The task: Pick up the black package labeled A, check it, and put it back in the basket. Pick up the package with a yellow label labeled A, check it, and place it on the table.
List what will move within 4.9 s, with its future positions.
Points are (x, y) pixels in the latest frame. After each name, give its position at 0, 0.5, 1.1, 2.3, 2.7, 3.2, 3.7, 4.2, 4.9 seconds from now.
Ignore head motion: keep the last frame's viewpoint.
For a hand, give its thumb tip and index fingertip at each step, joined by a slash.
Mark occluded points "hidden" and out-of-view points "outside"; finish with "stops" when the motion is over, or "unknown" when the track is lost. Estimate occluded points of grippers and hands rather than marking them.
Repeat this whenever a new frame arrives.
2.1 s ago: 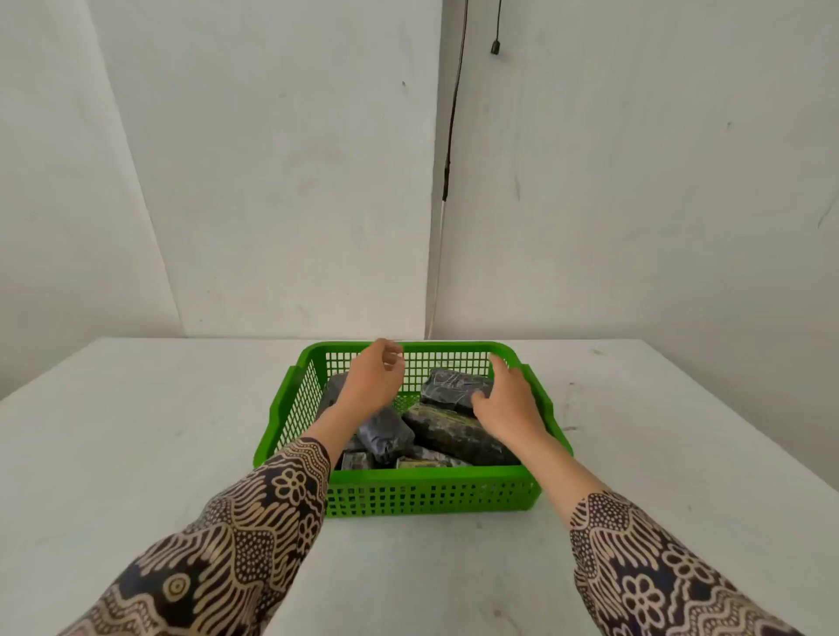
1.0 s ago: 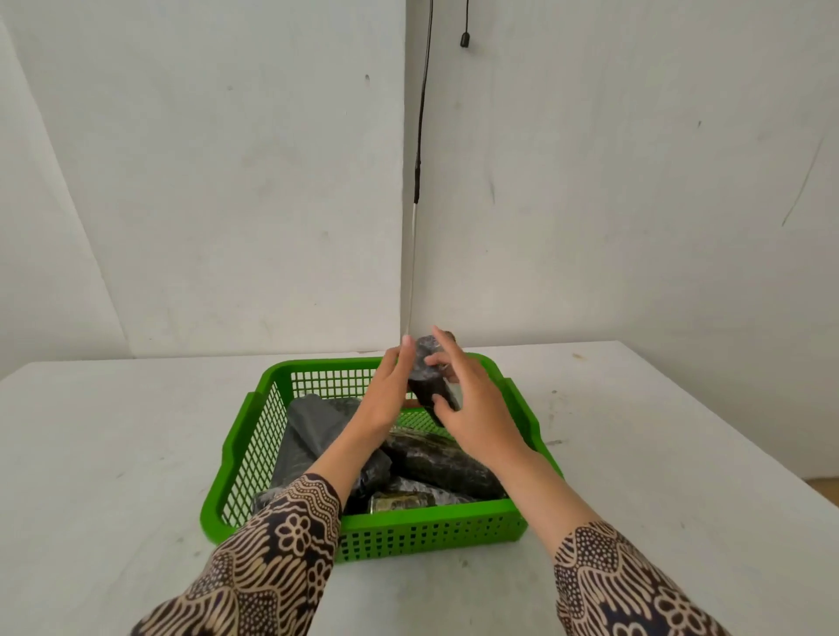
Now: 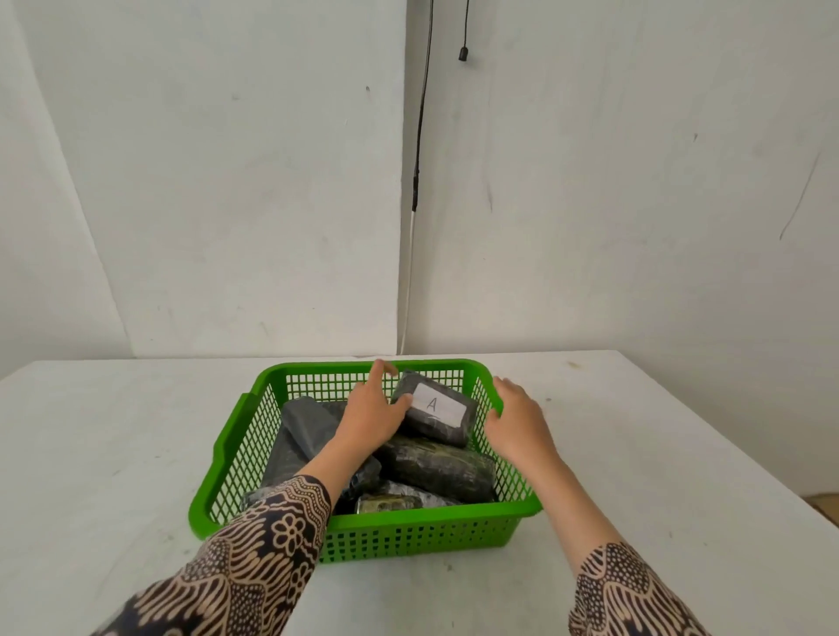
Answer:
black box-shaped package with white label: (435, 408) (447, 417) (445, 414) (434, 436) stops
dark package with yellow label: (438, 468) (438, 468) (438, 468) (498, 381) (563, 467) (573, 471) stops
slender black package with white label: (319, 435) (319, 435) (319, 435) (319, 435) (319, 435) (356, 401) (396, 350) (409, 378) (377, 447)
left hand: (409, 393)/(395, 373) (426, 408)/(396, 392) (407, 394)/(397, 415) (453, 370)/(432, 348) (385, 407)/(336, 380) (367, 383)/(353, 353) (387, 355)/(381, 315) (397, 359)/(365, 339) (375, 429)/(376, 421)
right hand: (493, 407)/(495, 371) (496, 416)/(496, 374) (489, 398)/(496, 357) (499, 361)/(518, 334) (561, 436)/(568, 447) (559, 378)/(572, 360) (400, 383)/(434, 324) (438, 404)/(437, 359) (381, 438)/(383, 424)

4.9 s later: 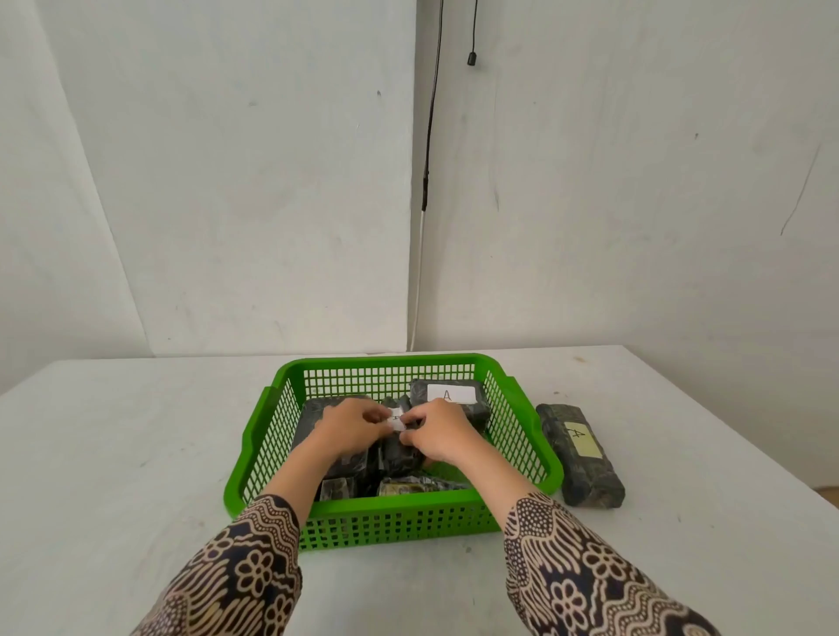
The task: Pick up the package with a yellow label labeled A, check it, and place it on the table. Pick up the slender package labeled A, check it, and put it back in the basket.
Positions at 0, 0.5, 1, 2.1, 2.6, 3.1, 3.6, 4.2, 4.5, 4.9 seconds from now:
thin tube-shaped package with white label: (435, 483) (435, 483) (454, 395) (446, 356) (464, 423) (487, 448) (496, 456) stops
left hand: (392, 420)/(392, 413) (412, 446)/(404, 421) (409, 405)/(404, 402) (431, 341)/(399, 296) (458, 401)/(427, 376) (488, 429)/(480, 430) (491, 434)/(479, 433) (508, 464)/(486, 461) (505, 467)/(480, 473) (456, 396)/(454, 405)
right hand: (399, 429)/(399, 416) (457, 482)/(446, 473) (480, 408)/(476, 387) (463, 361)/(457, 337) (496, 374)/(485, 368) (510, 383)/(501, 368) (515, 383)/(505, 368) (520, 383)/(510, 370) (519, 384)/(508, 370) (547, 379)/(540, 364)

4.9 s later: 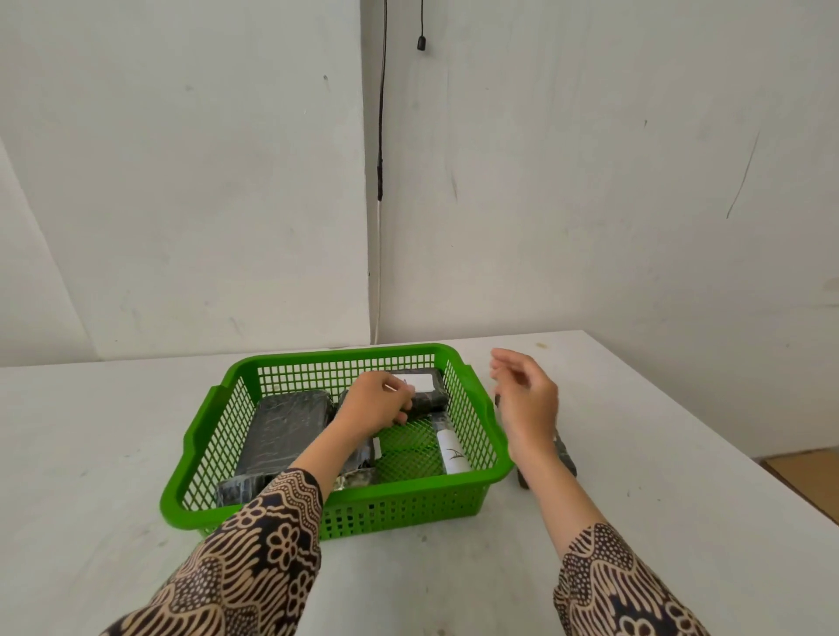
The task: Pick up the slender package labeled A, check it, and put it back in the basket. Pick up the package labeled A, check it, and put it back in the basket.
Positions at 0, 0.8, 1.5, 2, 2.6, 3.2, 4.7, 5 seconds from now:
dark package with yellow label: (556, 450) (514, 333) (409, 433) (417, 439) (364, 449) stops
small olive package with white label: (354, 480) (354, 480) (354, 480) (354, 480) (354, 480) (344, 474) (392, 424) (395, 421)
small square package with blue A: (289, 486) (289, 486) (289, 486) (289, 486) (289, 486) (289, 486) (297, 485) (328, 427)
left hand: (411, 386)/(410, 395) (439, 331)/(430, 305) (402, 400)/(385, 420) (417, 433)/(391, 432) (392, 404)/(386, 403) (293, 382)/(295, 384) (307, 486)/(305, 471) (314, 424)/(324, 401)
right hand: (499, 365)/(491, 350) (503, 345)/(556, 308) (462, 346)/(473, 333) (462, 366)/(470, 348) (459, 379)/(466, 354) (350, 484)/(319, 468) (366, 393)/(358, 385) (331, 413)/(324, 398)

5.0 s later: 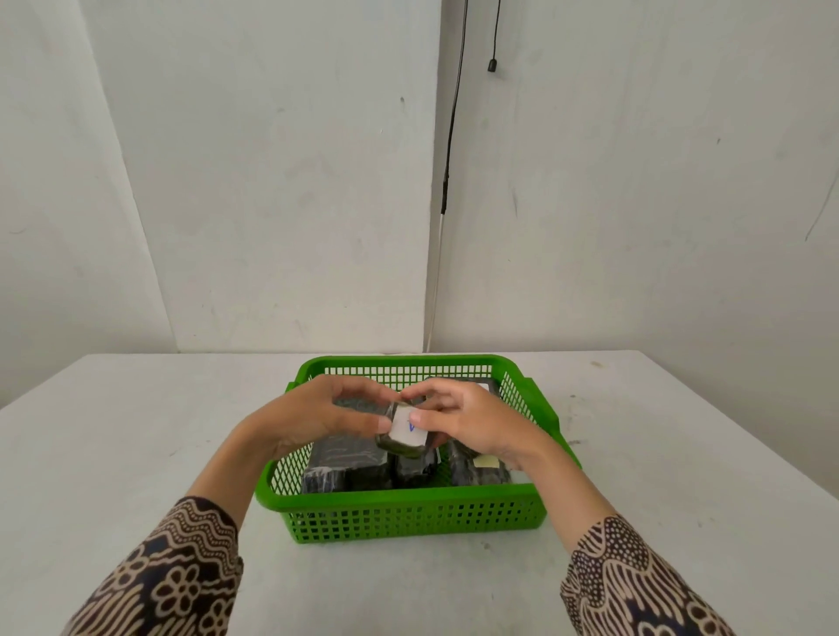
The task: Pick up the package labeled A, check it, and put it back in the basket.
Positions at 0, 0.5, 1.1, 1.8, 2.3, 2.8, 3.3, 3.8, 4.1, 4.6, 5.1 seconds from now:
small square package with blue A: (405, 429) (483, 465) stops
large flat black package with white label: (347, 443) (358, 433) (350, 388) (392, 310) (395, 400) (370, 420) (345, 436) stops
small flat black package with white label: (324, 481) (324, 481) (324, 481) (324, 481) (320, 485) (292, 391) (301, 388) (361, 356) (363, 361) (364, 417) (318, 488)
left hand: (392, 425)/(399, 404) (390, 483)/(364, 431) (353, 351)/(360, 335) (348, 328)/(347, 322) (315, 468)/(340, 457) (290, 384)/(281, 370) (300, 379)/(283, 373) (329, 371)/(337, 353) (354, 361)/(354, 334) (331, 373)/(334, 358) (302, 405)/(302, 378)
right hand: (406, 416)/(399, 401) (476, 447)/(472, 448) (447, 366)/(441, 354) (420, 338)/(430, 309) (406, 373)/(414, 371) (396, 394)/(397, 403) (380, 446)/(379, 424) (380, 367)/(380, 339) (385, 359)/(384, 349) (375, 409)/(365, 394) (335, 485)/(346, 478)

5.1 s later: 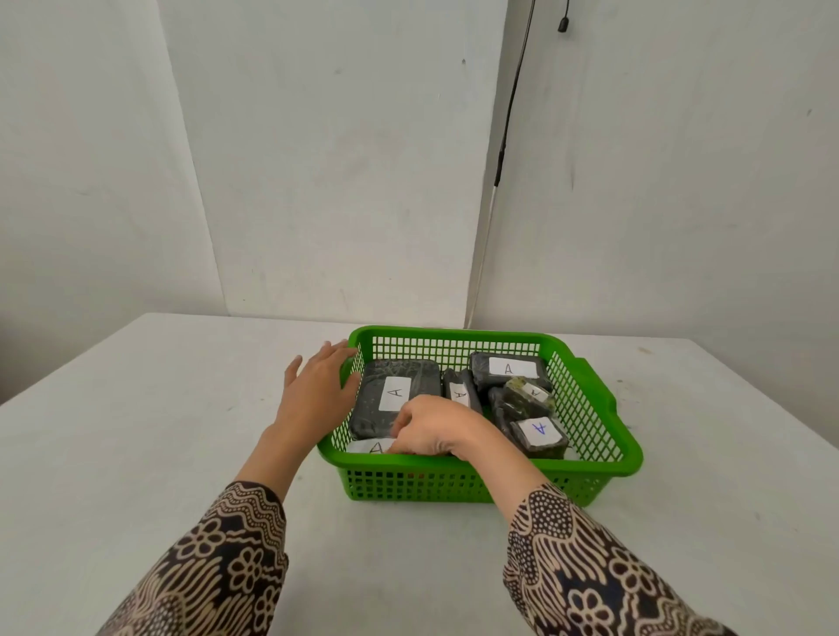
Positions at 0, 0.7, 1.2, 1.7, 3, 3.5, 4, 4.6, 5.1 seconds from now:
small olive package with white label: (528, 396) (527, 369) (526, 349) (503, 326) (438, 446) stops
small square package with blue A: (539, 435) (539, 435) (539, 435) (539, 435) (544, 433) (525, 362) (522, 339) (518, 368) (492, 429)
left hand: (355, 368)/(354, 342) (360, 367)/(356, 346) (486, 332)/(475, 338) (486, 310)/(486, 297) (433, 447)/(439, 437) (486, 355)/(488, 348) (511, 326)/(510, 318) (513, 340)/(493, 334) (501, 415)/(499, 408)
right hand: (388, 446)/(396, 441) (432, 379)/(427, 379) (508, 374)/(534, 316) (503, 306)/(499, 278) (524, 425)/(516, 418) (519, 351)/(529, 340) (532, 308)/(533, 314) (521, 370)/(520, 328) (572, 351)/(568, 348)

